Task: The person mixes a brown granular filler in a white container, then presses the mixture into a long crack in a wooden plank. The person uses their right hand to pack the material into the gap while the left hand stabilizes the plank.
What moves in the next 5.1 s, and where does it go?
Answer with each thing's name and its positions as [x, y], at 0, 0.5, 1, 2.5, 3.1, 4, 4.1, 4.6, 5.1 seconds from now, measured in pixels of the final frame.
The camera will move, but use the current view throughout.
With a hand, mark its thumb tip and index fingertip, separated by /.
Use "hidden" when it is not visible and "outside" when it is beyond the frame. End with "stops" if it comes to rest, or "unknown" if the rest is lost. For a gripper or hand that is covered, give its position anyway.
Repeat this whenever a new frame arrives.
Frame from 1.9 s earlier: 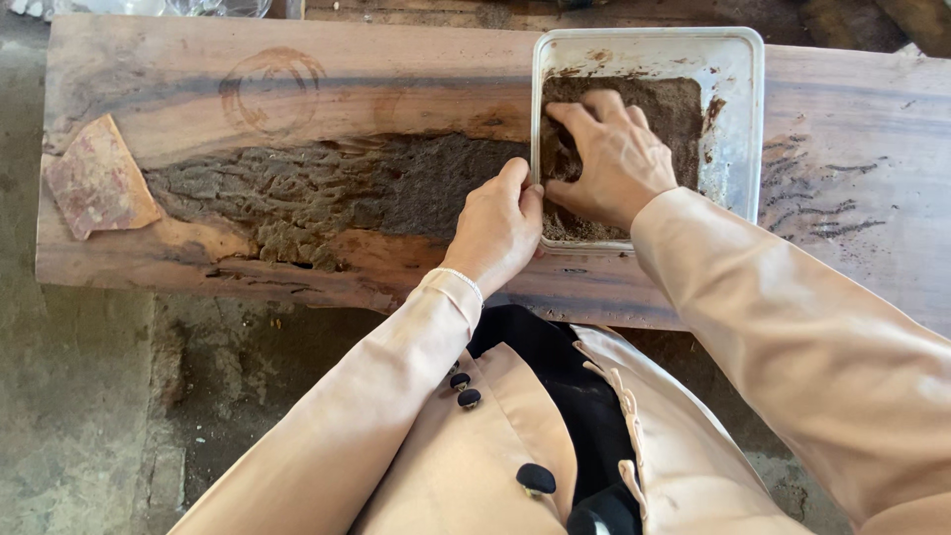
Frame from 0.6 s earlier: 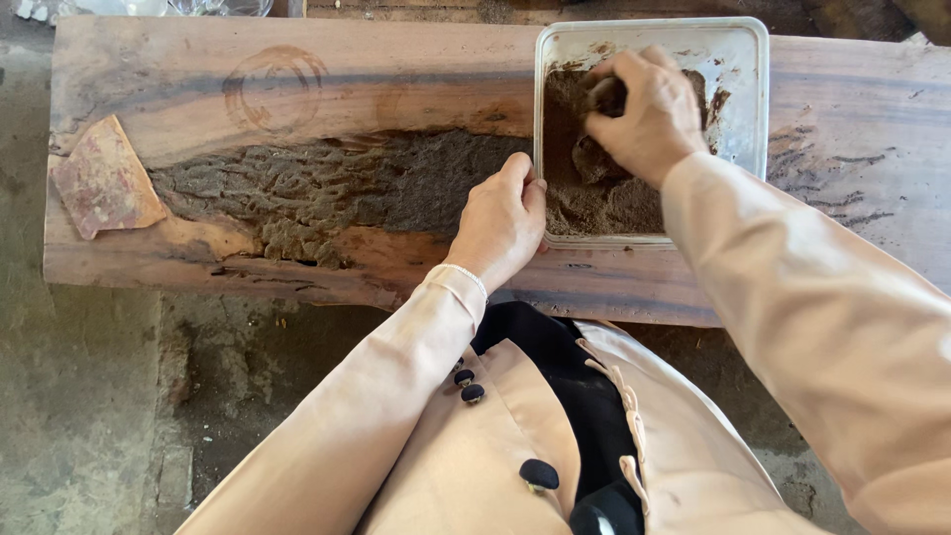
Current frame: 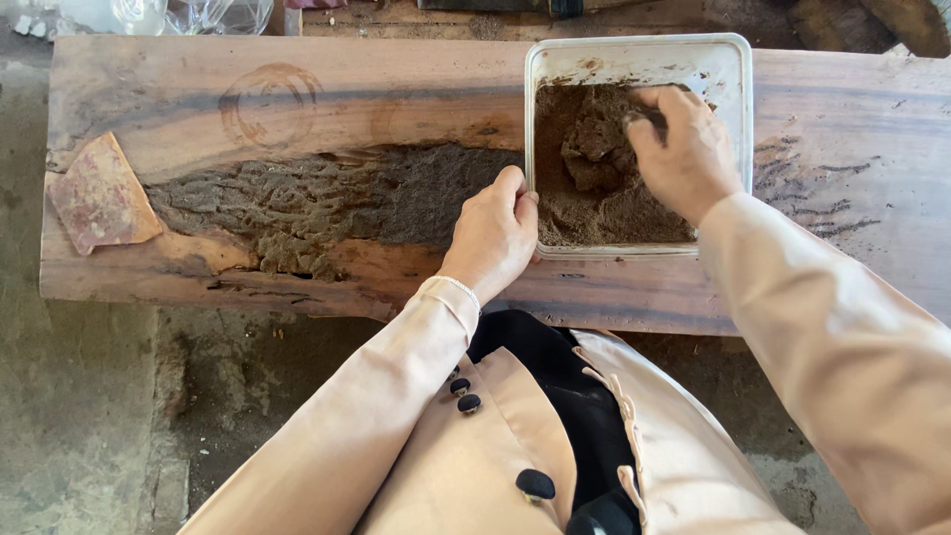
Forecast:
lump of brown filler: [599, 144] [567, 175] [557, 153] [570, 159] [572, 126] [564, 151] [559, 169] [562, 122] [559, 167]
right hand: [628, 124]/[636, 99] [560, 204]/[575, 146] [545, 169]/[548, 115] [579, 188]/[570, 125] [577, 153]/[583, 78] [559, 163]/[560, 102] [556, 194]/[557, 136] [596, 157]/[593, 144] [562, 200]/[558, 145]

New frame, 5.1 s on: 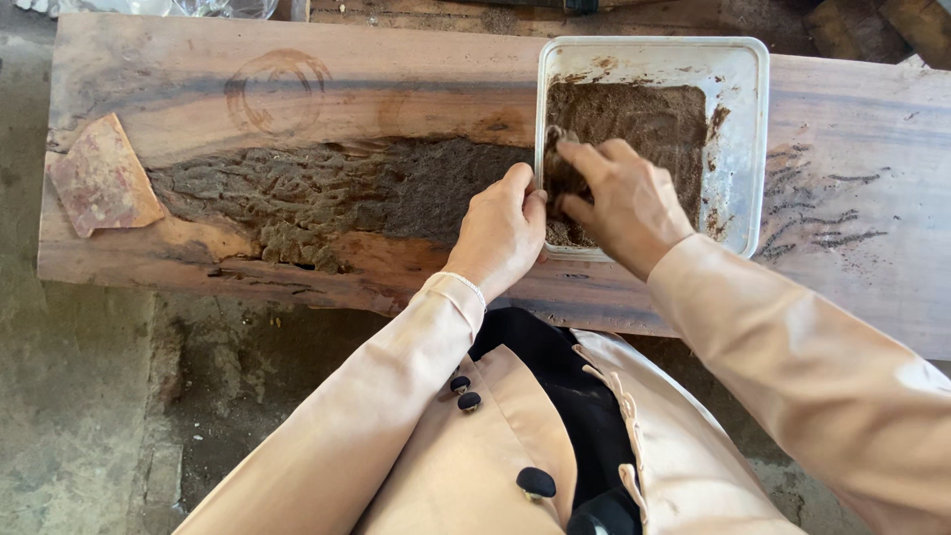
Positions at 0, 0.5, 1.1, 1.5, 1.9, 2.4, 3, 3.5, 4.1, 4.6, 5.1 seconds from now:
lump of brown filler: [566, 166] [584, 124] [568, 149] [577, 134] [570, 152] [568, 189] [570, 204] [580, 128] [568, 174] [628, 143] [627, 160]
right hand: [568, 200]/[565, 144] [616, 151]/[603, 132] [571, 173]/[565, 137] [616, 151]/[611, 137] [588, 150]/[590, 147] [569, 169]/[577, 172] [567, 220]/[566, 195] [586, 98]/[578, 74] [565, 198]/[558, 148] [637, 134]/[626, 110] [652, 159]/[633, 129]

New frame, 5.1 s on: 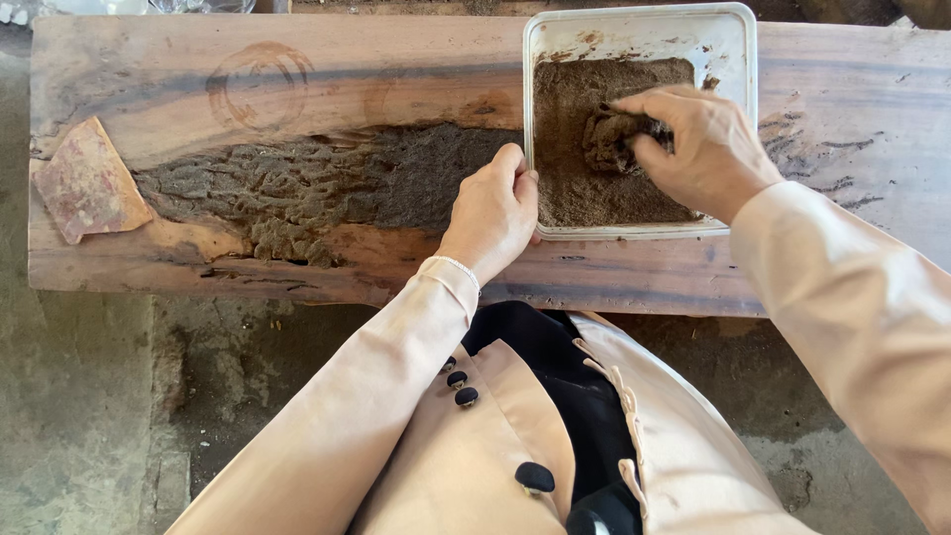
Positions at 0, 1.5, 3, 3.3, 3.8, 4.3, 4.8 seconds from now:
lump of brown filler: [618, 140] [621, 134] [620, 162] [628, 153] [600, 170] [608, 170] [617, 150]
right hand: [644, 138]/[623, 108] [629, 129]/[622, 104] [614, 172]/[624, 119] [620, 172]/[630, 123] [598, 190]/[579, 157] [603, 189]/[584, 133] [616, 175]/[609, 136]

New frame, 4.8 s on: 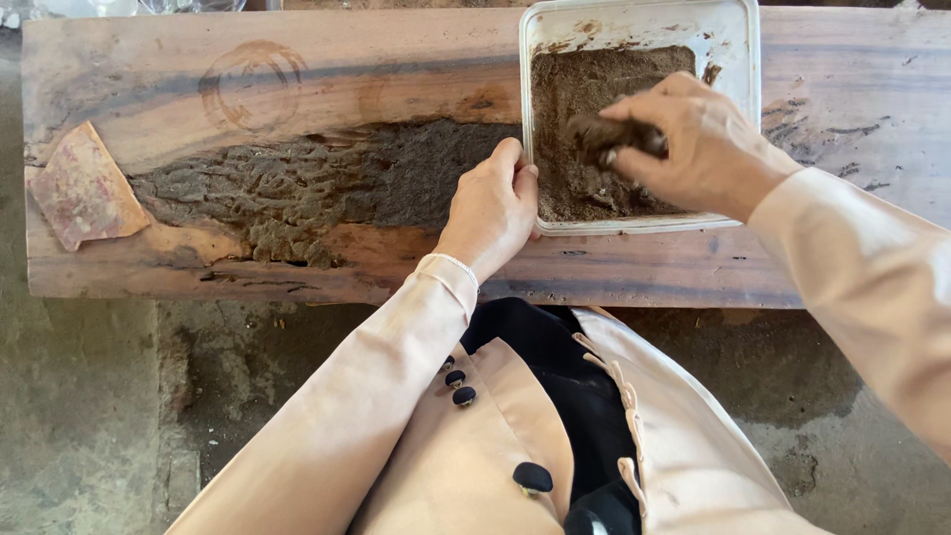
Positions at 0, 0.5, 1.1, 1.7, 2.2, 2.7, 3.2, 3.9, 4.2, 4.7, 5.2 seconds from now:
lump of brown filler: [617, 141] [600, 186] [610, 118] [602, 128] [657, 173] [642, 103] [629, 118] [630, 102] [605, 123] [590, 135] [605, 123]
right hand: [617, 167]/[609, 126] [616, 215]/[579, 173] [639, 127]/[631, 68] [589, 141]/[585, 109] [661, 187]/[659, 156] [637, 130]/[634, 67] [622, 139]/[613, 75] [615, 122]/[595, 72] [610, 145]/[600, 79] [578, 145]/[574, 107] [598, 152]/[587, 140]

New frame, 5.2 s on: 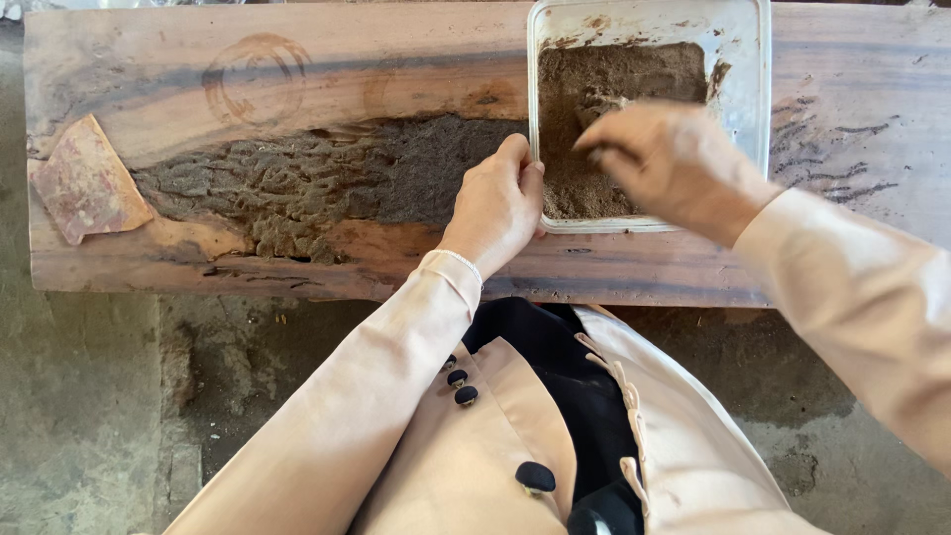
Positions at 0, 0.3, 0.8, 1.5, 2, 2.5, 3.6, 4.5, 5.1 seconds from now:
lump of brown filler: [609, 119] [609, 119] [609, 119] [607, 132] [614, 135] [623, 139] [615, 129] [606, 130] [576, 135]
right hand: [603, 149]/[592, 137] [558, 210]/[551, 198] [595, 197]/[590, 195] [630, 159]/[597, 133] [648, 128]/[630, 121] [604, 144]/[603, 59] [616, 153]/[615, 111] [602, 152]/[591, 103] [582, 141]/[567, 113]

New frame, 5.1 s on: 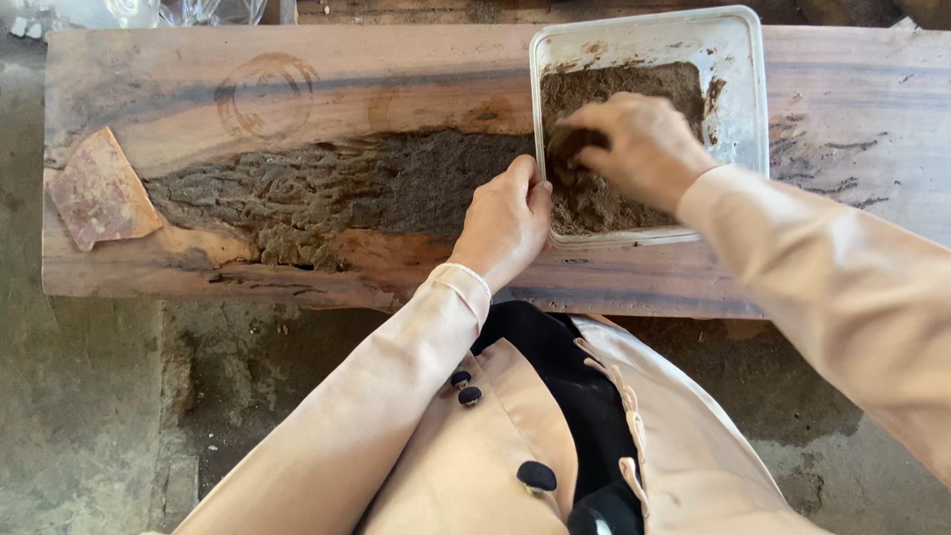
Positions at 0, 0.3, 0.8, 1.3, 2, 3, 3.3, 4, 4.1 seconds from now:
lump of brown filler: [575, 150] [653, 113] [626, 144] [614, 155] [626, 97] [673, 115] [658, 126] [638, 120] [632, 130]
right hand: [580, 156]/[566, 129] [661, 117]/[660, 75] [631, 154]/[624, 107] [616, 174]/[600, 126] [619, 125]/[609, 75] [685, 67]/[656, 57] [636, 92]/[633, 83] [642, 146]/[636, 76] [647, 123]/[634, 79]

